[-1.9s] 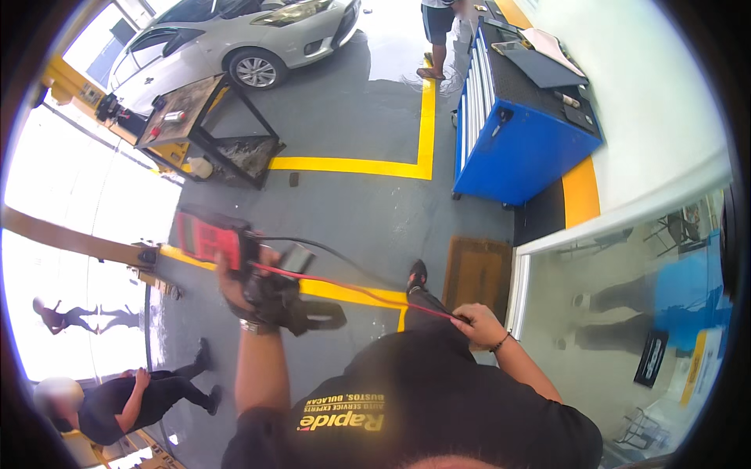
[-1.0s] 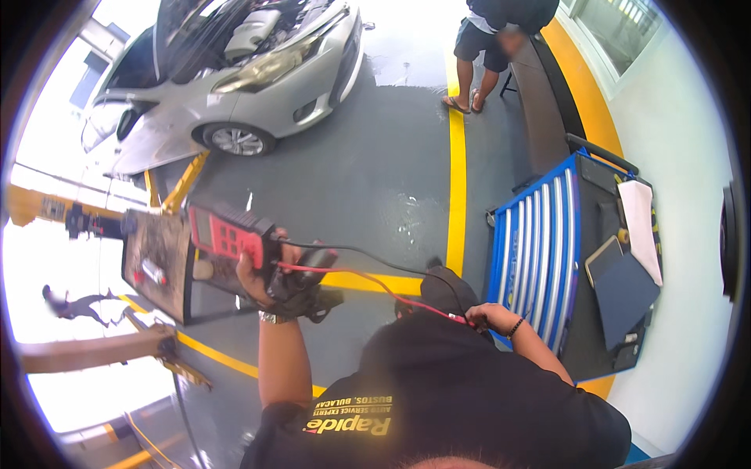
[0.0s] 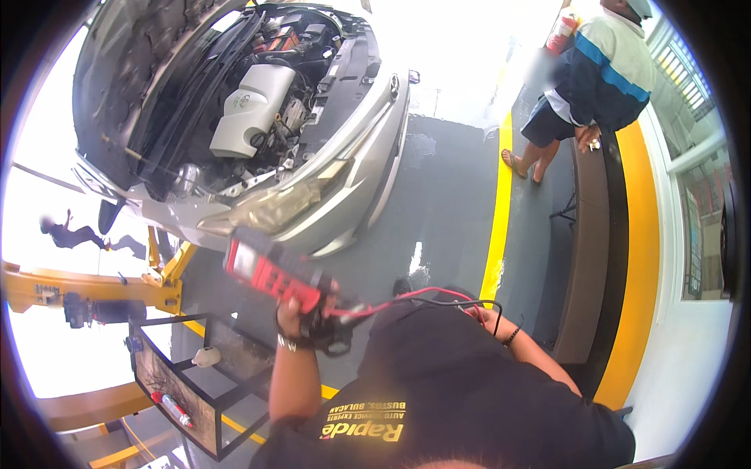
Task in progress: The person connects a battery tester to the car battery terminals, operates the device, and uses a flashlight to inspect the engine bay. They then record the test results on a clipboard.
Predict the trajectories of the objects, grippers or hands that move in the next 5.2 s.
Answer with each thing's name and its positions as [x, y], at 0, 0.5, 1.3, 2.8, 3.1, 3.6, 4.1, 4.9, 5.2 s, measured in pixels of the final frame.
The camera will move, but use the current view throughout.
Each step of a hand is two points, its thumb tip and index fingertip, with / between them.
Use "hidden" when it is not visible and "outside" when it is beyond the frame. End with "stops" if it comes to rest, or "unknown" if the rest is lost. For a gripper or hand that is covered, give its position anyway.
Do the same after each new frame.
red handheld battery tester: [272, 274] [299, 85] [315, 29] [347, 59] stops
black flashlight with strap: [323, 326] [376, 112] [364, 11] [338, 69] stops
red tester clamp: [475, 314] [476, 161] [417, 29] [348, 15] [333, 24] [297, 38] [285, 46] [261, 65] [257, 64]
black tester clamp: hidden [473, 149] [413, 20] [351, 8] [333, 17] [301, 33] [302, 30] [366, 22] [366, 27]
red battery terminal cover: [261, 48] [261, 48] [261, 48] [261, 48] [251, 61] [252, 53] stops
left hand: [290, 300]/[300, 253] [318, 85]/[324, 76] [331, 26]/[330, 27] [293, 52]/[285, 55] [259, 63]/[242, 68] [249, 56]/[244, 61] [283, 41]/[284, 44] [266, 59]/[259, 68] [263, 59]/[254, 67]
right hand: [465, 324]/[460, 310] [478, 163]/[469, 156] [414, 18]/[406, 26] [350, 12]/[344, 13] [335, 18]/[328, 20] [301, 33]/[295, 35] [303, 31]/[294, 31] [367, 21]/[365, 26] [366, 25]/[364, 30]

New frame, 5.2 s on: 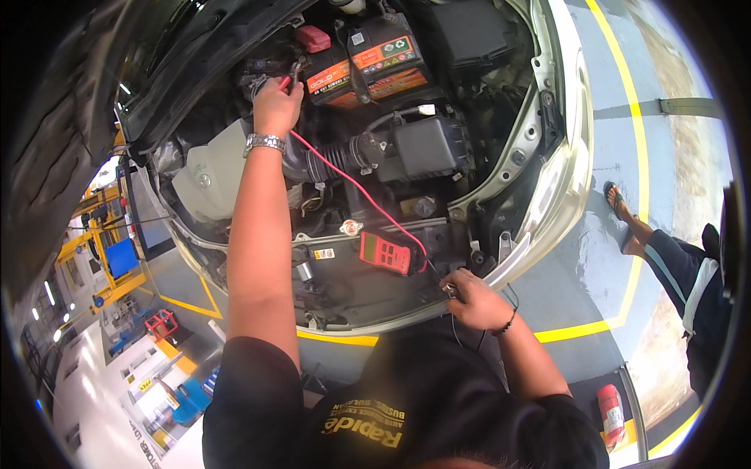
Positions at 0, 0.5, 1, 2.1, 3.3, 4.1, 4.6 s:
red handheld battery tester: [385, 252] [385, 252] [385, 252] [408, 290] [361, 279] [302, 209] [307, 201]
red tester clamp: [289, 80] [290, 70] [291, 64] [291, 64] hidden hidden hidden
black tester clamp: [452, 291] [495, 288] [510, 274] [416, 5] hidden hidden hidden
left hand: [302, 83]/[283, 81] [289, 74]/[282, 75] [302, 110]/[291, 115] [415, 312]/[409, 276] [346, 302]/[325, 283] [303, 244]/[270, 190] [308, 243]/[269, 183]
right hand: [447, 300]/[447, 284] [489, 299]/[493, 268] [499, 281]/[507, 254] [415, 13]/[441, 8] [345, 16]/outside [304, 238]/[315, 169] [307, 234]/[322, 162]

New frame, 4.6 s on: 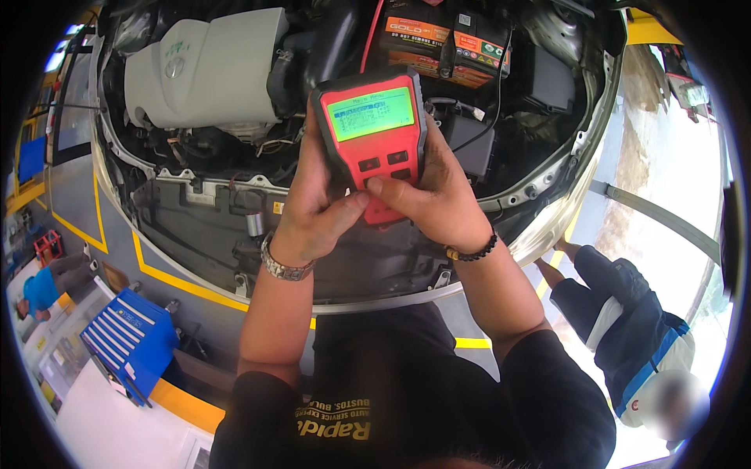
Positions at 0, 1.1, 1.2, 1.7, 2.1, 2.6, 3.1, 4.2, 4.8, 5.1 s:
red handheld battery tester: [378, 145] [409, 143] [407, 143] [415, 140] [422, 140] [430, 153] [432, 170] [422, 182] [417, 184] [427, 182]
left hand: [363, 198]/[324, 97] [384, 199]/[347, 115] [385, 200]/[348, 115] [390, 200]/[350, 108] [392, 201]/[353, 105] [401, 206]/[359, 108] [406, 196]/[357, 115] [400, 210]/[354, 125] [401, 214]/[352, 129] [404, 215]/[357, 131]
right hand: [369, 186]/[397, 109] [394, 179]/[429, 111] [394, 178]/[430, 110] [400, 178]/[440, 103] [405, 178]/[444, 102] [434, 172]/[450, 110] [431, 186]/[447, 119] [419, 196]/[444, 125] [412, 191]/[431, 126] [402, 195]/[434, 123]

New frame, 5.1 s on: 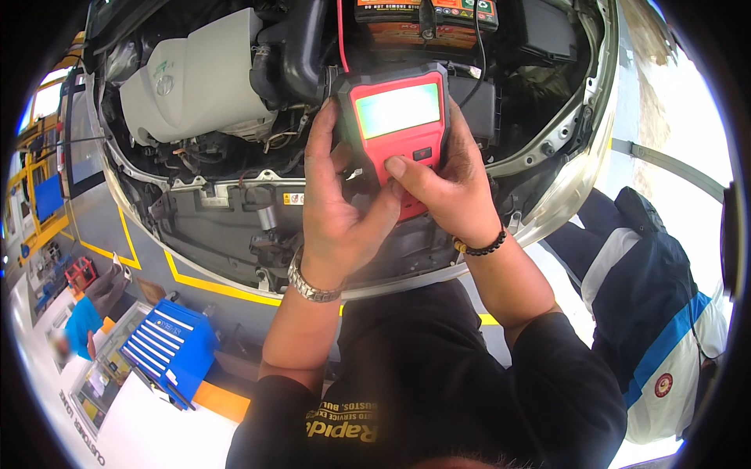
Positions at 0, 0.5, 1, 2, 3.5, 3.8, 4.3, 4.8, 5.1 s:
red handheld battery tester: [400, 141] [401, 138] [400, 136] [450, 123] [437, 130] [464, 96] [455, 102] [442, 127] [421, 134]
black flashlight with strap: [269, 237] [269, 237] [269, 237] [269, 237] [273, 231] [273, 230] [273, 231] [271, 233] [292, 232]
left hand: [396, 184]/[330, 105] [401, 181]/[329, 98] [398, 179]/[328, 98] [336, 215]/[313, 185] [291, 235]/[257, 227] [292, 234]/[259, 226] [293, 240]/[257, 226] [290, 242]/[254, 230] [310, 242]/[274, 224]
right hand: [387, 162]/[416, 84] [393, 162]/[421, 85] [391, 162]/[419, 83] [435, 128]/[473, 83] [420, 118]/[489, 78] [442, 89]/[508, 50] [439, 93]/[485, 54] [428, 120]/[468, 75] [426, 132]/[459, 89]

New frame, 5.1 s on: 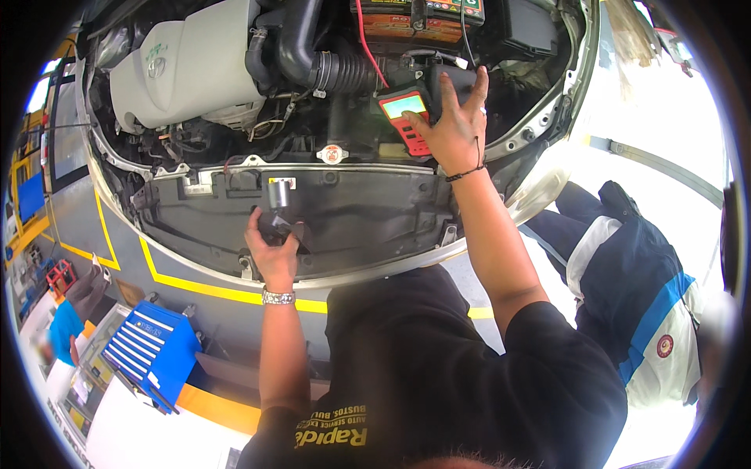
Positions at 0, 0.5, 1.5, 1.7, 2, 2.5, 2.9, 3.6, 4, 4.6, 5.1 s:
red handheld battery tester: [408, 118] [385, 131] [388, 140] stops
black flashlight with strap: [277, 217] [300, 223] [334, 242] [356, 253] [380, 230] [438, 217] [514, 92] outside outside outside [408, 54]
left hand: [295, 227]/[259, 208] [319, 234]/[284, 213] [354, 262]/[320, 230] [362, 251]/[341, 237] [393, 241]/[363, 218] [414, 263]/[418, 214] [408, 222]/[404, 178] [295, 223]/[284, 205] [300, 224]/[290, 205] [301, 227]/[293, 206] [295, 226]/[290, 203]
right hand: [413, 117]/[446, 77] [392, 129]/[416, 95] [380, 243]/[371, 211] [381, 252]/[363, 220] [397, 252]/[395, 208] [444, 237]/[464, 186] [491, 111]/[546, 81] outside outside outside [476, 91]/[479, 25]

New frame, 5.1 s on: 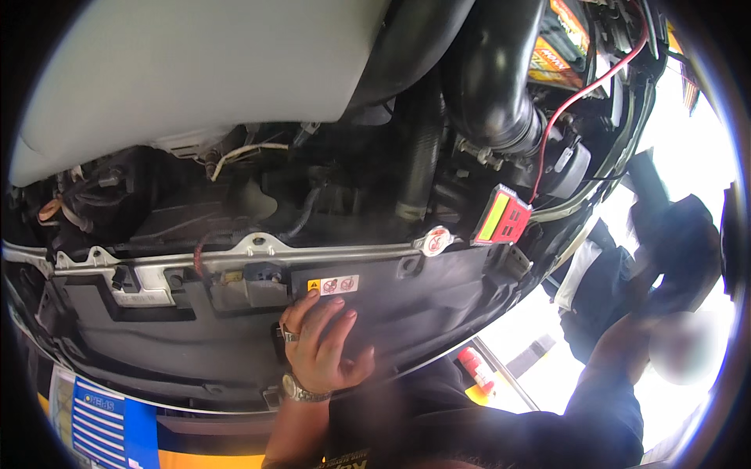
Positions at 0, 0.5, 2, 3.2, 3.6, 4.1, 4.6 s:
red handheld battery tester: [502, 218] [502, 218] [542, 110] [553, 116] stops
black flashlight with strap: [669, 229] [561, 269] [530, 259] [511, 250] [478, 243] [477, 241] [468, 245]
left hand: [366, 344]/[348, 311] [358, 342]/[334, 309] [504, 113]/[526, 129] [530, 326]/[515, 238] [471, 311]/[476, 215] [457, 271]/[475, 206] [470, 278]/[467, 208]
right hand: [631, 217]/[665, 172] [568, 279]/[594, 241] [523, 282]/[550, 240] [510, 289]/[523, 235] [491, 281]/[494, 234] [492, 287]/[491, 233] [497, 286]/[483, 244]

